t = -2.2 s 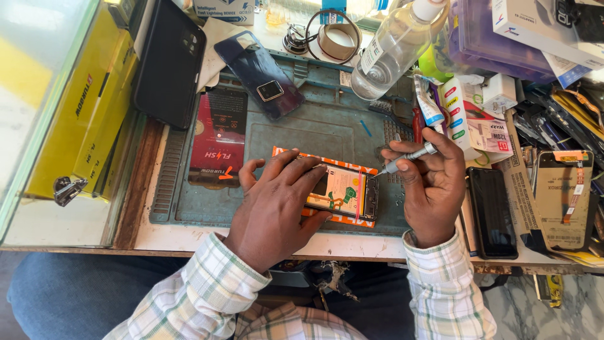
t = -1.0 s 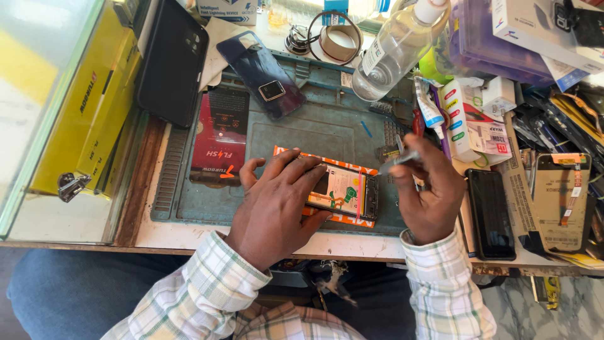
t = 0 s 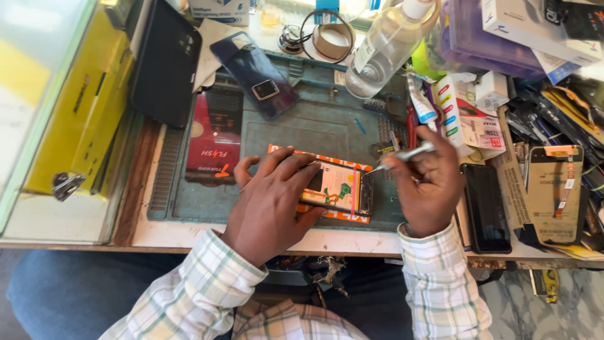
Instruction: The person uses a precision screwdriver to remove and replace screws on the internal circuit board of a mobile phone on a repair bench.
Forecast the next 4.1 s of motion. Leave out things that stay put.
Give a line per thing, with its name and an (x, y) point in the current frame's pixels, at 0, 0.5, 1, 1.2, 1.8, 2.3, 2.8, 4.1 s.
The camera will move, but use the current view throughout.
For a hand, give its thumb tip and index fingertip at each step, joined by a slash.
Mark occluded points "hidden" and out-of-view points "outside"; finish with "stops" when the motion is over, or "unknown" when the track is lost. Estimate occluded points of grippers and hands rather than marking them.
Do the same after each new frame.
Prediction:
grey precision screwdriver: (401, 159) (399, 190) (406, 200) (403, 203) (383, 213) (383, 220) (387, 223) (445, 204)
left hand: (321, 212)/(316, 166) (344, 227)/(338, 198) (328, 199)/(331, 205) (334, 210)/(339, 202) (337, 211)/(345, 210) (333, 212)/(341, 210) (329, 211)/(337, 212) (315, 195)/(310, 202)
right hand: (392, 158)/(423, 129) (402, 188)/(425, 157) (413, 200)/(437, 179) (409, 203)/(427, 183) (386, 211)/(399, 205) (379, 220)/(400, 212) (383, 224)/(406, 217) (432, 199)/(474, 184)

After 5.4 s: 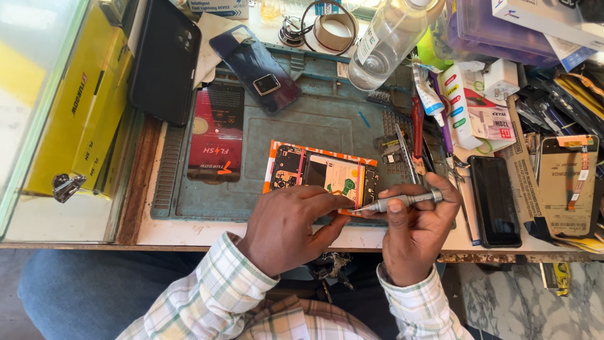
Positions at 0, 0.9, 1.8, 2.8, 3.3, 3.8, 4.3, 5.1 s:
grey precision screwdriver: (399, 202) (397, 211) (399, 216) (402, 215) (436, 166) (416, 158) stops
right hand: (396, 200)/(427, 173) (386, 214)/(428, 187) (390, 221)/(437, 193) (394, 216)/(440, 196) (418, 165)/(468, 144) (397, 161)/(439, 127) (398, 161)/(438, 128) (391, 160)/(430, 128)

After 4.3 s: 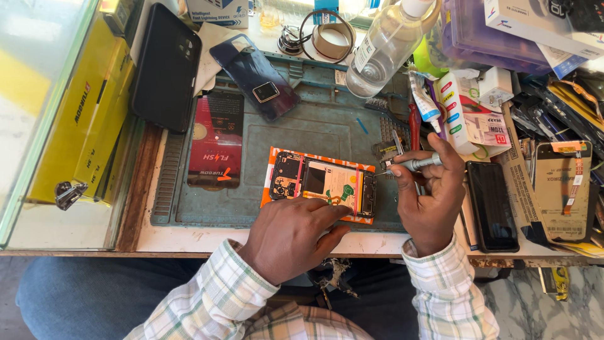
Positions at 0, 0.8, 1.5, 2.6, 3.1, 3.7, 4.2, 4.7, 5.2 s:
grey precision screwdriver: (412, 164) (410, 165) (398, 158) (400, 161) (421, 156) (453, 175) (436, 181) (440, 180) (406, 182)
opened phone rubber-banded to an orange box: (321, 184) (321, 184) (321, 184) (321, 184) (321, 184) (323, 186) (326, 187) (328, 191) (328, 194)
left hand: (346, 233)/(344, 216) (346, 233)/(344, 215) (344, 231)/(342, 211) (341, 231)/(341, 210) (344, 230)/(342, 209) (287, 190)/(267, 145) (298, 197)/(278, 160) (300, 200)/(281, 162) (319, 209)/(307, 182)
right hand: (395, 168)/(434, 136) (389, 167)/(426, 136) (384, 168)/(405, 127) (392, 167)/(416, 130) (408, 158)/(446, 123) (438, 174)/(489, 148) (418, 182)/(455, 150) (426, 180)/(467, 150) (390, 184)/(438, 154)

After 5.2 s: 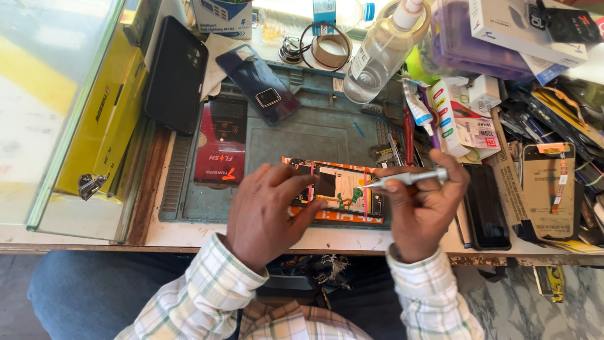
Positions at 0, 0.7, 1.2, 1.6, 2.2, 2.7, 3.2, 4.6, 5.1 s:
grey precision screwdriver: (406, 178) (371, 190) (374, 189) (374, 188) (374, 190) (372, 191) (369, 193) (365, 186) (347, 182)
left hand: (323, 203)/(312, 179) (319, 202)/(316, 195) (318, 201)/(325, 191) (320, 209)/(325, 199) (318, 207)/(321, 200) (318, 202)/(320, 196) (315, 201)/(315, 197) (281, 191)/(284, 182) (280, 192)/(283, 186)
right hand: (391, 180)/(435, 152) (359, 195)/(399, 171) (365, 192)/(403, 163) (367, 189)/(402, 160) (364, 194)/(400, 164) (363, 198)/(398, 167) (357, 201)/(393, 169) (352, 189)/(394, 159) (334, 187)/(365, 150)

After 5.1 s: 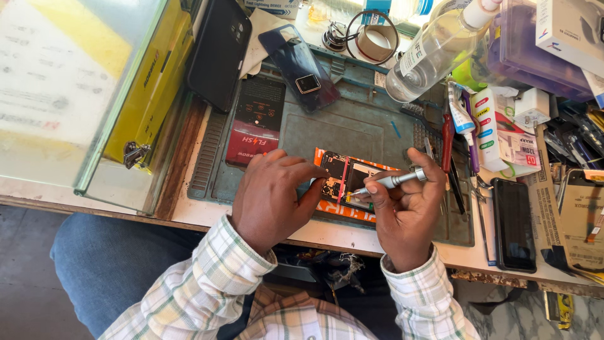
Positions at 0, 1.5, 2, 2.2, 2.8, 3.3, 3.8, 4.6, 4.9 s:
grey precision screwdriver: (388, 182) (365, 188) (364, 189) (359, 192) (369, 188) (369, 188) (372, 186) (374, 181) (400, 176)
right hand: (373, 185)/(412, 151) (358, 200)/(368, 159) (355, 198)/(367, 158) (356, 200)/(365, 162) (354, 198)/(369, 161) (363, 199)/(375, 160) (358, 197)/(372, 158) (360, 190)/(383, 155) (393, 178)/(434, 148)

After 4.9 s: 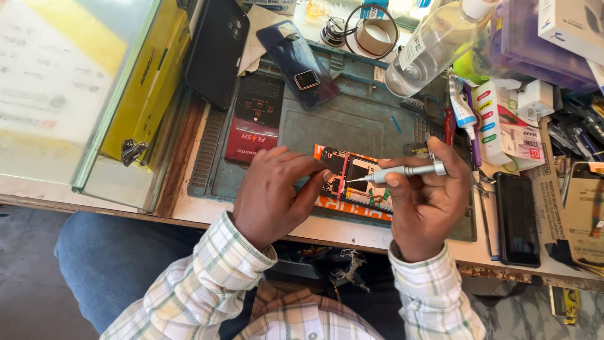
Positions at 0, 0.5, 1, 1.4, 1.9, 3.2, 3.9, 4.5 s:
grey precision screwdriver: (397, 173) (381, 175) (380, 177) (381, 177) (380, 178) (383, 139) (357, 130) (355, 128)
left hand: (324, 175)/(323, 172) (323, 169)/(322, 181) (322, 170)/(322, 179) (322, 173)/(326, 175) (321, 176)/(328, 176) (317, 175)/(318, 148) (327, 191)/(316, 160) (330, 196)/(316, 159)
right hand: (390, 175)/(432, 144) (379, 179)/(418, 151) (376, 181)/(415, 160) (378, 183)/(417, 164) (378, 183)/(415, 164) (372, 144)/(411, 108) (342, 137)/(360, 91) (331, 137)/(346, 90)

